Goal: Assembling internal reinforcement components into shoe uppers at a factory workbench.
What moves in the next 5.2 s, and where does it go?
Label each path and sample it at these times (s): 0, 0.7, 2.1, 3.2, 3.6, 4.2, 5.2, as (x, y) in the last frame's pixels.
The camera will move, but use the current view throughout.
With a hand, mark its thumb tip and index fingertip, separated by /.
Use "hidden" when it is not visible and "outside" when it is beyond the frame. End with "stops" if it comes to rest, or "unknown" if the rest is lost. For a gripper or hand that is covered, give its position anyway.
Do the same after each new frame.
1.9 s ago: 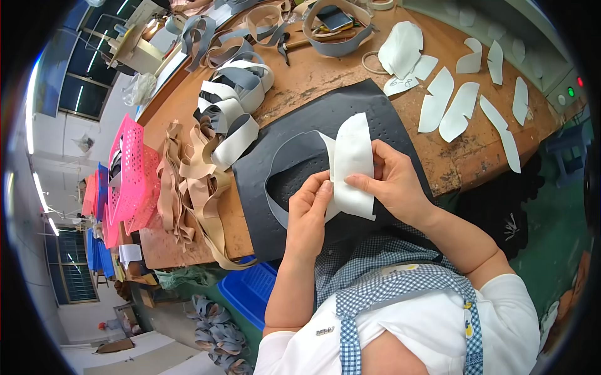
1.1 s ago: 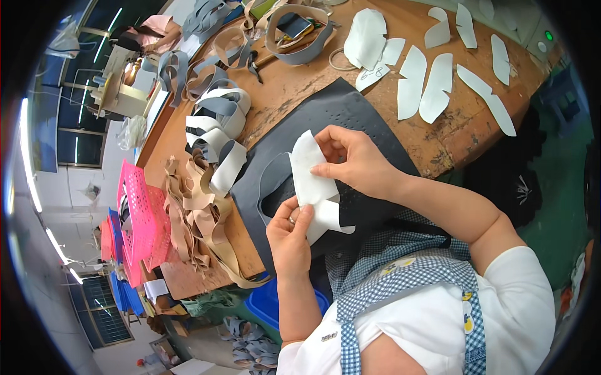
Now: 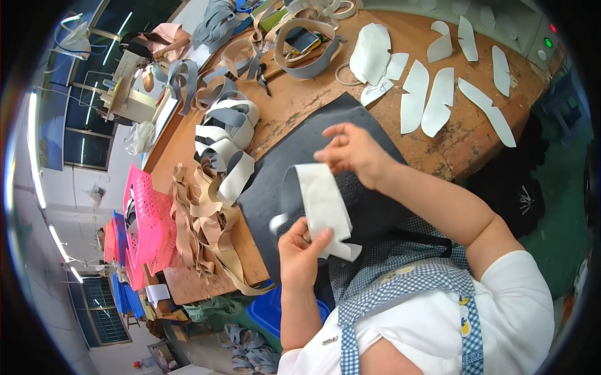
grey shoe upper loop: (300, 192) (312, 184) (337, 161) (344, 160) (346, 161) (312, 172) (328, 142)
white notched reinforcement piece: (327, 214) (308, 213) (329, 194) (351, 203) (353, 202) (343, 193) (345, 178)
left hand: (330, 227)/(324, 213) (305, 230)/(297, 214) (331, 194)/(317, 181) (336, 190)/(331, 186) (340, 188)/(338, 183) (306, 173)/(319, 169) (346, 188)/(340, 191)
right hand: (317, 154)/(324, 135) (340, 145)/(346, 110) (347, 210)/(341, 202) (357, 208)/(347, 193) (362, 211)/(350, 196) (346, 186)/(352, 190) (343, 144)/(354, 165)

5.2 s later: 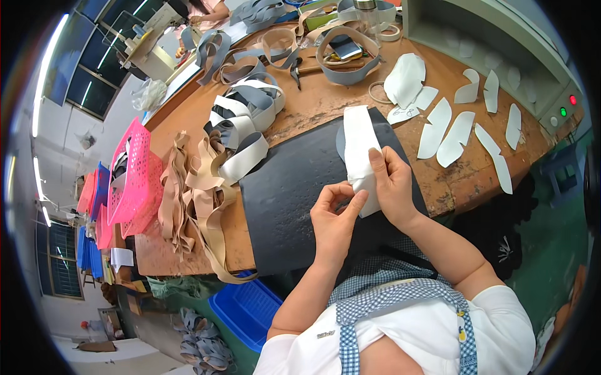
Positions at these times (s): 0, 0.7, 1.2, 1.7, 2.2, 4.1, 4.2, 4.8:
grey shoe upper loop: (358, 145) (358, 154) (337, 161) (327, 166) (334, 193) (310, 167) stops
white notched reinforcement piece: (364, 183) (361, 195) (354, 189) (351, 185) (341, 193) hidden hidden hidden
tan lining strip: hidden hidden hidden hidden hidden (205, 198) (206, 196) (320, 193)
left hand: (363, 192)/(355, 194) (348, 184)/(341, 178) (330, 174)/(337, 175) (322, 181)/(328, 173) (276, 172)/(286, 164) (240, 193)/(225, 186) (240, 195)/(230, 188) (299, 226)/(288, 210)
right hand: (373, 150)/(375, 174) (362, 156)/(352, 170) (354, 140)/(346, 165) (356, 180)/(362, 188) (366, 190)/(380, 205) (370, 101)/(357, 94) (365, 106)/(353, 100) (331, 152)/(317, 176)

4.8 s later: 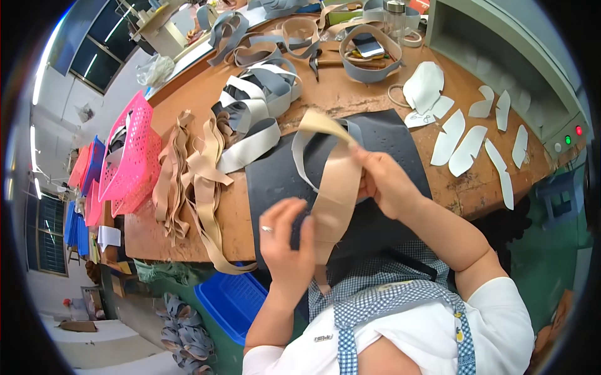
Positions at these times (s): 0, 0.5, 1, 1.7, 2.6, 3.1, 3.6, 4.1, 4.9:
grey shoe upper loop: (315, 150) (315, 150) (315, 150) (315, 150) (355, 173) (373, 198) (370, 194) stops
tan lining strip: (336, 187) (358, 186) (357, 189) (407, 205) (381, 247) (361, 214) (364, 212) (362, 210) (360, 241)
left hand: (311, 220)/(303, 202) (343, 214)/(340, 201) (337, 210)/(337, 206) (352, 226)/(355, 221) (344, 214)/(361, 200) (347, 224)/(343, 217) (352, 220)/(347, 203) (348, 218)/(345, 208) (348, 223)/(351, 210)
right hand: (353, 147)/(334, 169) (387, 139)/(368, 154) (365, 247)/(347, 242) (435, 205)/(416, 211) (368, 206)/(356, 200) (374, 205)/(358, 193) (371, 217)/(360, 199) (367, 217)/(359, 199) (375, 194)/(371, 183)

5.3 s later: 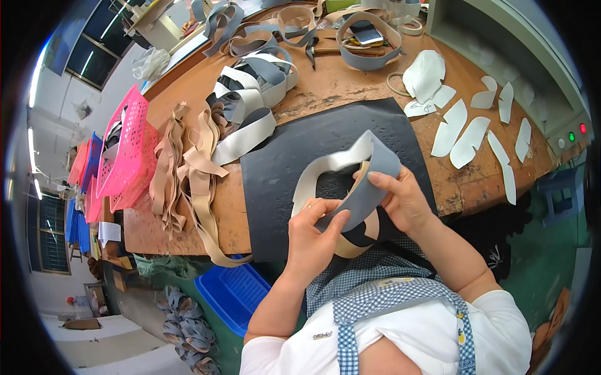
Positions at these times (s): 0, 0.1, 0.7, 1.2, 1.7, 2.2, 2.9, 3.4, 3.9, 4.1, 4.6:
grey shoe upper loop: (362, 185) (361, 184) (360, 190) (352, 197) (348, 202) (341, 202) (339, 200) (342, 198) (347, 201) (350, 201) (300, 133)
tan lining strip: (355, 238) (351, 243) (351, 248) (348, 250) (332, 251) (339, 214) (348, 252) (346, 255) (298, 251) (298, 250) (297, 199)
left hand: (345, 214)/(343, 205) (345, 216)/(342, 206) (347, 213)/(346, 208) (356, 215)/(355, 209) (343, 188)/(353, 195) (332, 180)/(340, 194) (346, 218)/(345, 215) (348, 206)/(348, 203) (348, 202)/(351, 203) (351, 202)/(353, 204) (313, 211)/(312, 201)
right hand: (371, 182)/(363, 169) (373, 177)/(366, 166) (367, 188)/(360, 174) (367, 172)/(358, 164) (360, 183)/(354, 176) (356, 218)/(341, 200) (347, 203)/(341, 193) (352, 187)/(343, 175) (359, 183)/(355, 171) (360, 183)/(359, 172) (346, 97)/(341, 85)

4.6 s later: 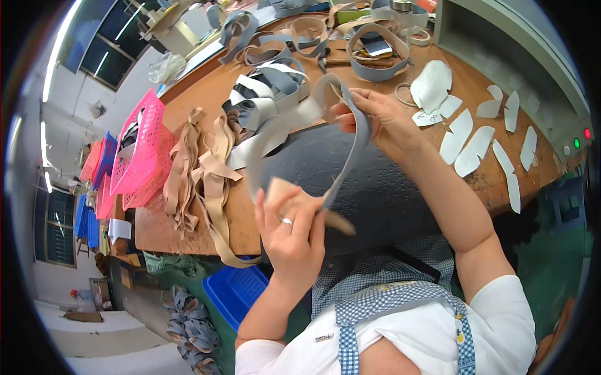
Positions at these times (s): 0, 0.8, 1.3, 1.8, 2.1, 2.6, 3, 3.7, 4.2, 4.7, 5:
grey shoe upper loop: (310, 141) (336, 174) (322, 186) (323, 189) (321, 192) (319, 200) (318, 198) (323, 192) (328, 193) (330, 198) (333, 197)
tan lining strip: (305, 202) (359, 162) (343, 168) (340, 170) (342, 181) (339, 187) (341, 191) (350, 184) stops
left hand: (320, 213)/(319, 203) (330, 194)/(342, 176) (333, 203)/(332, 186) (308, 206)/(322, 196) (327, 221)/(327, 205) (325, 227)/(327, 208) (336, 224)/(330, 210) (340, 216)/(336, 206) (342, 214)/(338, 205) (329, 211)/(327, 204) (339, 213)/(336, 207)
right hand: (353, 107)/(349, 96) (359, 216)/(361, 195) (354, 217)/(363, 188) (350, 225)/(356, 195) (349, 234)/(356, 220) (353, 238)/(364, 228) (351, 234)/(358, 226) (359, 218)/(367, 219) (358, 221)/(366, 216) (361, 219)/(369, 217) (356, 218)/(362, 215)

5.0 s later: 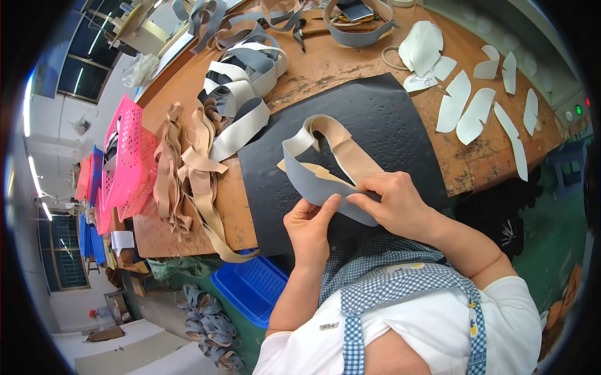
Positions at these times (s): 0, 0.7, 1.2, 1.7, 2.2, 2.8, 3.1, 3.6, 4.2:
grey shoe upper loop: (327, 180) (331, 182) (334, 182) (314, 180) (336, 174) (342, 182) (343, 182) (350, 184) (363, 185)
tan lining strip: (349, 161) (350, 159) (342, 157) (321, 139) (326, 212) (348, 206) (363, 194) (379, 188) (403, 183)
left hand: (336, 197)/(331, 190) (326, 194)/(326, 193) (329, 194)/(328, 191) (280, 170)/(270, 167) (373, 204)/(373, 188) (349, 204)/(346, 191) (357, 214)/(363, 209) (364, 208)/(365, 192) (368, 215)/(379, 187)
right hand: (355, 201)/(361, 197) (354, 200)/(361, 197) (348, 194)/(354, 193) (335, 175)/(331, 171) (391, 206)/(387, 206) (388, 186)/(379, 168) (376, 202)/(377, 167) (400, 178)/(399, 166) (417, 174)/(419, 165)

